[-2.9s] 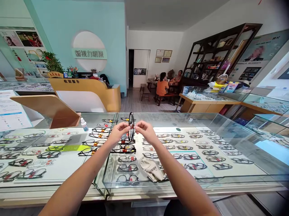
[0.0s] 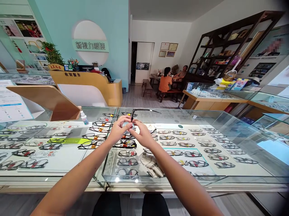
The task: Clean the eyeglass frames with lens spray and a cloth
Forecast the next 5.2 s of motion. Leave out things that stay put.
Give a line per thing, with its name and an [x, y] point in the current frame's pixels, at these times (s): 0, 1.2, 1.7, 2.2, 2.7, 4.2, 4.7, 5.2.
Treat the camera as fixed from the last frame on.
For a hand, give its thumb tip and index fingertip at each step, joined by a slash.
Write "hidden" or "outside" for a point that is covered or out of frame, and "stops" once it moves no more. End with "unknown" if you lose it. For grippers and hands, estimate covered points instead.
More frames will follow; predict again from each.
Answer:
black-framed eyeglasses: [132, 121] [142, 116] [143, 115] [142, 117] [134, 124] [139, 118] [140, 118] [142, 117]
small white spray bottle: [84, 118] hidden [105, 111] [116, 116] [119, 121] [80, 112] [81, 115] [82, 118]
right hand: [128, 129]/[128, 124] [139, 119]/[137, 114] [141, 118]/[138, 114] [140, 118]/[136, 117] [131, 125]/[127, 129] [139, 118]/[134, 120] [139, 118]/[134, 120] [142, 116]/[137, 118]

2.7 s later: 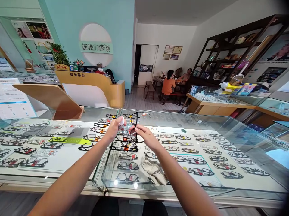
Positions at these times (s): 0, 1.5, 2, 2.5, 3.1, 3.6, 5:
black-framed eyeglasses: [136, 127] [142, 121] [143, 121] [145, 120] [154, 115] [153, 116] [141, 122]
small white spray bottle: [121, 124] [83, 112] [84, 115] [85, 118] stops
beige cleaning cloth: [154, 171] [154, 171] [154, 171] [154, 171] [154, 171] [148, 156] [135, 133]
left hand: [123, 116]/[124, 125] [91, 109]/[88, 111] unknown
right hand: [134, 128]/[129, 131] [142, 121]/[137, 123] [142, 121]/[137, 122] [146, 119]/[140, 120] [154, 115]/[149, 115] [153, 115]/[148, 116] [141, 124]/[135, 126]

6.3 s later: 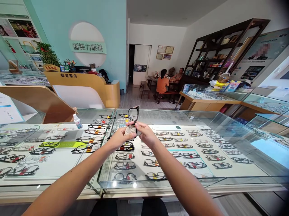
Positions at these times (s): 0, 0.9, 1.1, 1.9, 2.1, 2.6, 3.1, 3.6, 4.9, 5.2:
black-framed eyeglasses: [135, 122] [134, 110] [140, 85] [144, 86] [143, 85] [143, 87] [145, 87] [144, 88] [136, 97] [137, 97]
beige cleaning cloth: [131, 131] [132, 120] [134, 97] [140, 102] [138, 100] [135, 98] [141, 97] [138, 99] [126, 87] [127, 86]
left hand: [139, 136]/[133, 135] [141, 119]/[136, 120] [145, 95]/[140, 100] [144, 100]/[141, 105] [148, 103]/[142, 104] [147, 94]/[143, 102] [144, 93]/[140, 106] [151, 101]/[145, 103] [122, 76]/[128, 88] [129, 84]/[131, 95]
right hand: [135, 123]/[128, 124] [137, 108]/[126, 111] [145, 83]/[126, 88] [146, 82]/[135, 88] [145, 82]/[136, 88] [145, 86]/[133, 90] [146, 84]/[137, 90] [146, 85]/[136, 90] [136, 93]/[130, 105] [137, 93]/[132, 107]

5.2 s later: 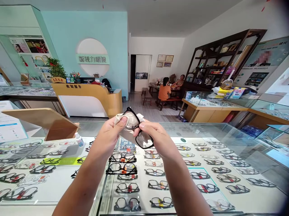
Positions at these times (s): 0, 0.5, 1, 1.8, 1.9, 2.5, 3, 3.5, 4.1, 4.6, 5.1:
black-framed eyeglasses: [139, 128] [136, 128] [135, 129] [132, 129] [131, 129] [138, 127] [133, 129] [149, 119] [146, 125] [143, 132] [146, 137]
beige cleaning cloth: [128, 123] [126, 122] [128, 123] [124, 122] [123, 123] [126, 123] [124, 120] [118, 134] [118, 139] [110, 126] [116, 130]
left hand: [130, 117]/[132, 124] [135, 119]/[130, 125] [130, 111]/[130, 121] [135, 118]/[128, 122] [132, 116]/[126, 120] [137, 122]/[132, 118] [123, 111]/[119, 108] [120, 115]/[113, 118] [120, 125]/[118, 128] [122, 125]/[121, 121] [135, 147]/[126, 125]
right hand: [138, 123]/[134, 138] [137, 124]/[132, 141] [135, 128]/[132, 142] [133, 126]/[131, 141] [131, 128]/[130, 142] [138, 124]/[133, 141] [133, 126]/[127, 140] [151, 115]/[141, 127] [147, 121]/[139, 136] [144, 127]/[140, 146] [144, 136]/[144, 155]

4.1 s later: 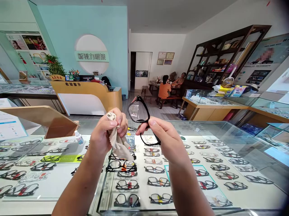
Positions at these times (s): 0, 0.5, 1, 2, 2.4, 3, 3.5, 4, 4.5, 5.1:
black-framed eyeglasses: [146, 122] [143, 129] [146, 135] [143, 123] [135, 113] [136, 113] [136, 113] [135, 112] stops
beige cleaning cloth: [117, 137] [109, 123] [115, 128] [106, 126] [100, 123] [104, 122] [104, 122] [103, 122] stops
left hand: [119, 123]/[117, 126] [122, 123]/[121, 119] [134, 145]/[125, 122] [131, 139]/[112, 116] [128, 128]/[104, 110] [131, 126]/[108, 115] [131, 127]/[108, 117] [131, 124]/[111, 118] unknown
right hand: [147, 118]/[139, 134] [144, 125]/[140, 144] [144, 134]/[144, 153] [160, 126]/[158, 115] [145, 128]/[156, 107] [143, 126]/[155, 109] [144, 126]/[155, 109] [144, 125]/[154, 109] [143, 124]/[154, 110] [141, 126]/[155, 111]

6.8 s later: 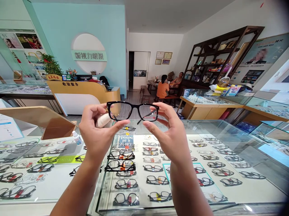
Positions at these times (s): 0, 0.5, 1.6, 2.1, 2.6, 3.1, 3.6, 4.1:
black-framed eyeglasses: [135, 109] [135, 109] [132, 110] [135, 113] [139, 116] [139, 115] stops
beige cleaning cloth: [103, 121] [105, 121] [105, 121] [105, 124] [106, 125] [108, 124] stops
left hand: [130, 120]/[105, 112] [130, 120]/[109, 99] [129, 119]/[108, 103] [132, 123]/[105, 105] [135, 125]/[109, 109] [136, 125]/[110, 107] [137, 125]/[113, 106] [135, 124]/[113, 101]
right hand: [142, 121]/[151, 105] [145, 121]/[158, 100] [144, 122]/[155, 100] [165, 116]/[162, 99] [170, 111]/[162, 106] [170, 111]/[162, 108] [172, 112]/[163, 107] [169, 110]/[162, 108]

